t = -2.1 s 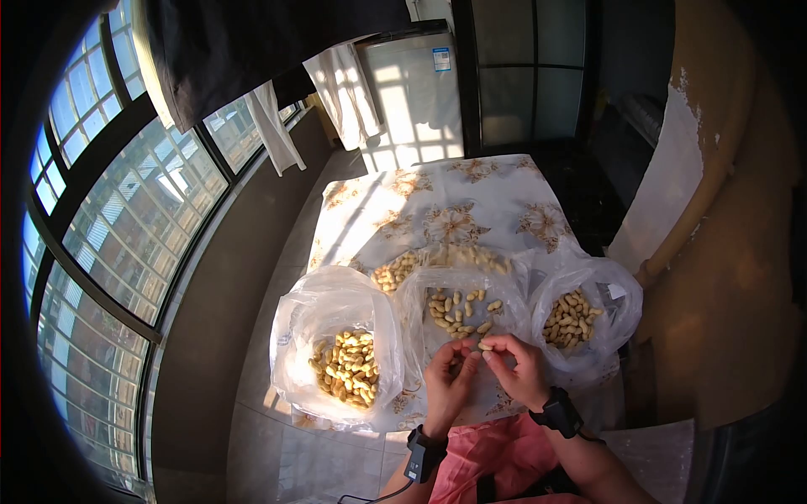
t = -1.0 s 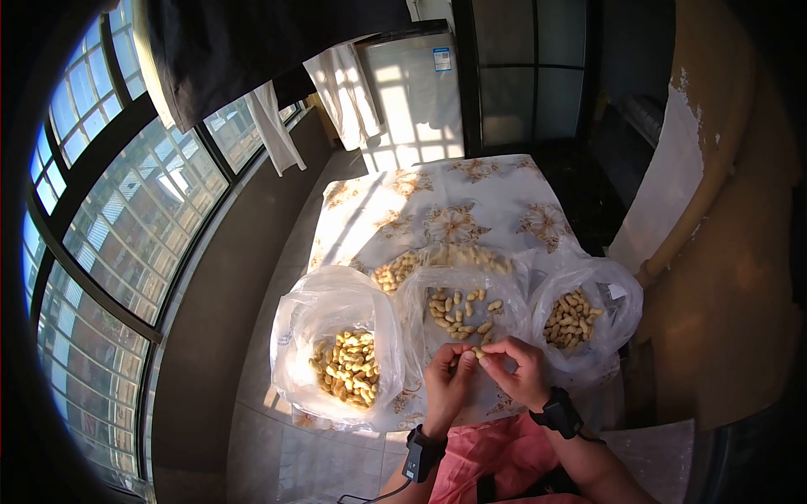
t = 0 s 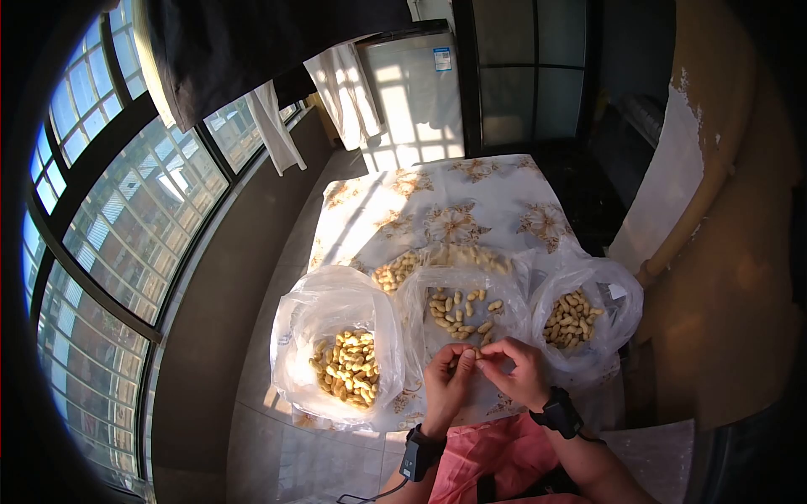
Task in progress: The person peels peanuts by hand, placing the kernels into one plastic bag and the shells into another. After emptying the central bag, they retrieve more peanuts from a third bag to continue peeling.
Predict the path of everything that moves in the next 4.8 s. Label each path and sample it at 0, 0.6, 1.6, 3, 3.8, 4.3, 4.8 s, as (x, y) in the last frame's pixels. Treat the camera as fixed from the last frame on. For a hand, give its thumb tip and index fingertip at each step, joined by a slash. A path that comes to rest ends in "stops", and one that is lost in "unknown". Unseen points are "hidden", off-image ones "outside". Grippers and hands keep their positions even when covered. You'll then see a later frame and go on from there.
peanut in shell: (478, 353) (487, 354) (563, 321) hidden hidden hidden hidden
left hand: (472, 352)/(474, 349) (470, 349)/(474, 351) (464, 358)/(465, 344) (468, 359)/(467, 344) (468, 359)/(468, 346) (463, 371)/(466, 345) (460, 368)/(466, 347)
right hand: (480, 362)/(486, 352) (489, 361)/(495, 350) (564, 326)/(570, 318) (561, 323)/(570, 297) (548, 334)/(553, 312) (561, 329)/(561, 311) (565, 327)/(573, 327)

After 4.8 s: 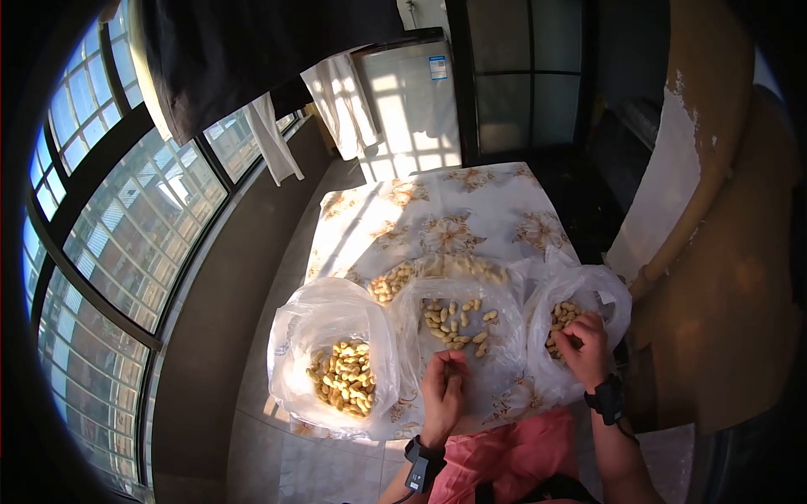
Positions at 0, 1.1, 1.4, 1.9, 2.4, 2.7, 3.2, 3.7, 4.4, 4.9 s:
peanut in shell: hidden (456, 370) (457, 366) (456, 366) (464, 366) (472, 368) hidden hidden (473, 365) (481, 365)
left hand: (455, 378)/(461, 357) (470, 366)/(469, 363) (466, 364)/(471, 359) (467, 365)/(468, 357) (472, 366)/(469, 346) (481, 370)/(473, 343) (481, 370)/(468, 340) (478, 369)/(465, 341) (475, 366)/(468, 349) (478, 373)/(472, 356)
right hand: (560, 336)/(569, 336) (565, 332)/(569, 330) (572, 328)/(576, 326) (509, 392)/(513, 384) (488, 378)/(485, 365) (487, 376)/(484, 358) (484, 376)/(475, 362) (481, 375)/(468, 360) (483, 374)/(487, 363) (487, 367)/(489, 359)

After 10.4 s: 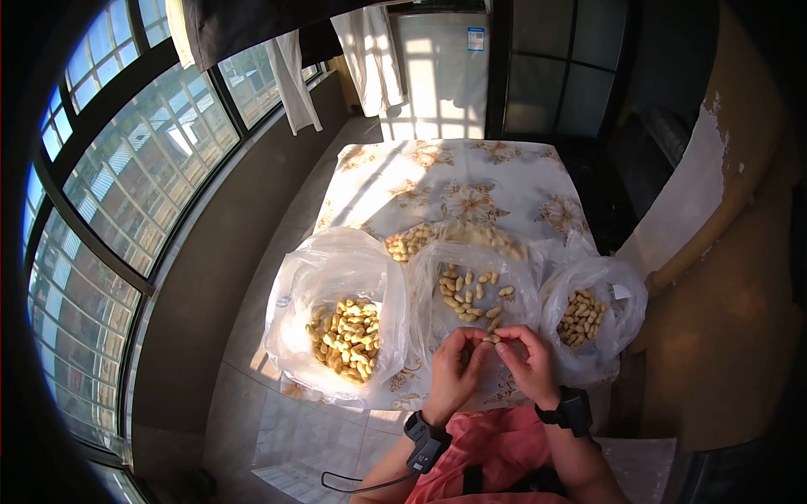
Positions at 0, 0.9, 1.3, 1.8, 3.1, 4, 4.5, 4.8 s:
peanut in shell: (492, 339) (487, 340) (468, 345) (327, 333) hidden hidden hidden hidden
left hand: (487, 343)/(482, 335) (481, 343)/(476, 337) (460, 348)/(457, 341) (337, 332)/(335, 332) (489, 303)/(471, 270) (501, 309)/(487, 308) (483, 284)/(475, 302) (457, 273)/(474, 298)
right hand: (499, 346)/(499, 334) (494, 349)/(496, 339) (496, 349)/(496, 342) (498, 350)/(497, 342) (500, 353)/(501, 345) (499, 353)/(501, 346) (499, 352)/(500, 346) (496, 360)/(497, 354)

